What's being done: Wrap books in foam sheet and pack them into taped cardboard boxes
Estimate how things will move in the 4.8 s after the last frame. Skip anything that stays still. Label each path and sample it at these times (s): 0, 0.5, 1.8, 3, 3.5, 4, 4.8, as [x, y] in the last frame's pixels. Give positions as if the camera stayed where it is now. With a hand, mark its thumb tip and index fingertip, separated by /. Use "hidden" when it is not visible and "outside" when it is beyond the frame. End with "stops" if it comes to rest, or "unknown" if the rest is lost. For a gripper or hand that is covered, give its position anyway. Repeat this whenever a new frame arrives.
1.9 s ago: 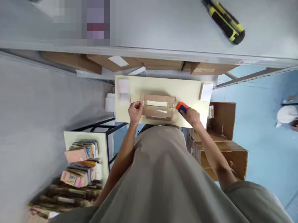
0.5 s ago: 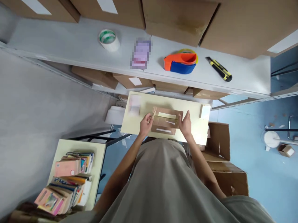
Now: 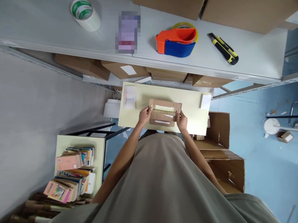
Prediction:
small brown cardboard box: [164, 113] [161, 101] stops
book wrapped in white foam sheet: [130, 97] [130, 97] [130, 97] [130, 97] [129, 96] [127, 96] [127, 87]
left hand: [153, 107]/[152, 112] [144, 113]/[144, 111] [150, 112]/[144, 100] [125, 102]/[124, 101] [130, 102]/[128, 99] [128, 104]/[126, 100] [122, 97]/[125, 95]

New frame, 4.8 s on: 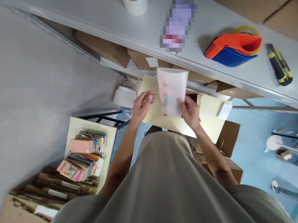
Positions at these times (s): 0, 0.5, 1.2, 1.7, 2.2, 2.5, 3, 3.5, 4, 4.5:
small brown cardboard box: [195, 102] [185, 107] [183, 107] [186, 107] [184, 103] [183, 105] [182, 105] [181, 109] stops
orange and blue tape dispenser: [234, 48] [234, 48] [234, 48] [234, 48] [234, 48] [234, 48] [234, 48] [234, 48] [230, 47] [197, 102]
book wrapped in white foam sheet: [172, 92] [191, 102] [180, 111] [193, 109] [193, 109] hidden hidden hidden hidden hidden
left hand: [153, 96]/[154, 94] [165, 103]/[166, 99] [163, 107]/[163, 103] [174, 117]/[172, 107] [170, 106]/[168, 91] [168, 107]/[169, 98] [165, 101]/[166, 99] [165, 106]/[167, 104] [207, 66]/[215, 63] [190, 115]/[186, 111]
right hand: [178, 99]/[175, 99] [197, 105]/[192, 101] [185, 109]/[180, 107] [195, 120]/[196, 109] [196, 106]/[202, 90] [198, 107]/[198, 96] [197, 104]/[195, 101] [196, 112]/[193, 108] [222, 54]/[234, 36] [195, 109]/[195, 102]

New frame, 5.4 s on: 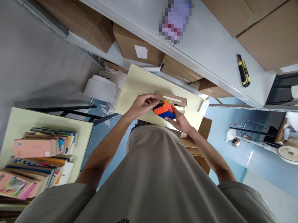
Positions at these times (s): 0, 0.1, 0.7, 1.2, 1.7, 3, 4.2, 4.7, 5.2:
small brown cardboard box: [172, 101] [172, 101] [172, 101] [172, 101] [166, 102] [174, 105] [174, 104] [171, 105] [162, 105]
orange and blue tape dispenser: [164, 110] [163, 111] [181, 114] [184, 107] [183, 106] hidden [192, 104] [192, 107] [179, 113]
left hand: [161, 101]/[159, 101] [159, 102]/[158, 103] [153, 97]/[153, 101] [150, 96]/[149, 100] [154, 96]/[153, 100] [159, 100]/[155, 101] [158, 99]/[155, 102] [160, 107]/[153, 106] [153, 110]/[140, 102]
right hand: [164, 118]/[167, 111] [163, 118]/[166, 111] [173, 116]/[184, 119] [175, 108]/[187, 112] [174, 107]/[186, 110] unknown

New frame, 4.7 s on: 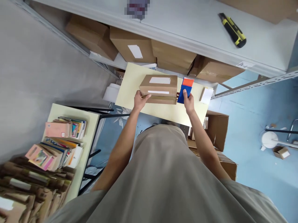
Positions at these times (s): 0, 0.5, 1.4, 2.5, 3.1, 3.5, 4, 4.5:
small brown cardboard box: [159, 89] [154, 92] stops
orange and blue tape dispenser: [185, 90] [174, 102] [172, 120] [181, 110] [178, 110] [176, 109] [176, 108] [174, 110]
left hand: [150, 94]/[144, 93] [147, 99]/[135, 94] [159, 124]/[160, 120] [163, 110]/[162, 110] [160, 109]/[160, 109] [158, 107]/[159, 107] unknown
right hand: [185, 88]/[183, 96] [173, 100]/[171, 105] [170, 126]/[173, 120] [180, 115]/[184, 107] [177, 114]/[183, 107] [174, 113]/[180, 106] [174, 113]/[180, 108] [171, 116]/[174, 111]

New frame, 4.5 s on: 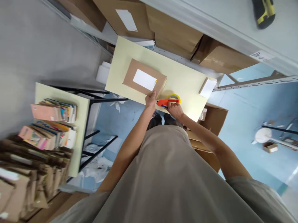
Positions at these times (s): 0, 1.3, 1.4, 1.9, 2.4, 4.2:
small brown cardboard box: [145, 79] [143, 83] [143, 83] [144, 84] [141, 85] [133, 68]
orange and blue tape dispenser: [169, 102] [156, 98] [153, 101] [180, 97] [170, 91] [164, 76]
right hand: [165, 108]/[169, 103] [157, 102]/[154, 101] [153, 104]/[149, 103] [176, 102]/[178, 98] [169, 96]/[168, 91] [158, 78]/[159, 80]

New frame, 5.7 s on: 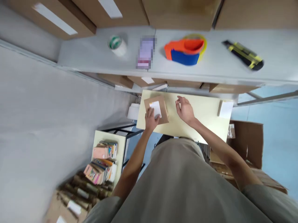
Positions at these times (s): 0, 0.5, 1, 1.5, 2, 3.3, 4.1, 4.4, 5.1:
small brown cardboard box: [156, 110] [159, 113] [161, 113] [183, 113] [185, 118] [190, 109] stops
white label sheet: [226, 109] [226, 109] [226, 109] [226, 109] [226, 109] [226, 109] [226, 107] [226, 122] [225, 127]
left hand: [160, 114]/[156, 107] [166, 121]/[159, 114] [161, 102]/[157, 99] [171, 108]/[169, 113] [176, 114]/[173, 119] [193, 107]/[197, 101] [214, 117]/[220, 110] [214, 123]/[221, 114] [220, 124]/[221, 115]
right hand: [177, 103]/[176, 97] [175, 124]/[173, 123] [177, 120]/[176, 119] [204, 116]/[201, 114] [203, 117]/[201, 119] [214, 108]/[219, 99] [228, 115]/[224, 116] [228, 130]/[224, 131] [227, 145]/[227, 143]

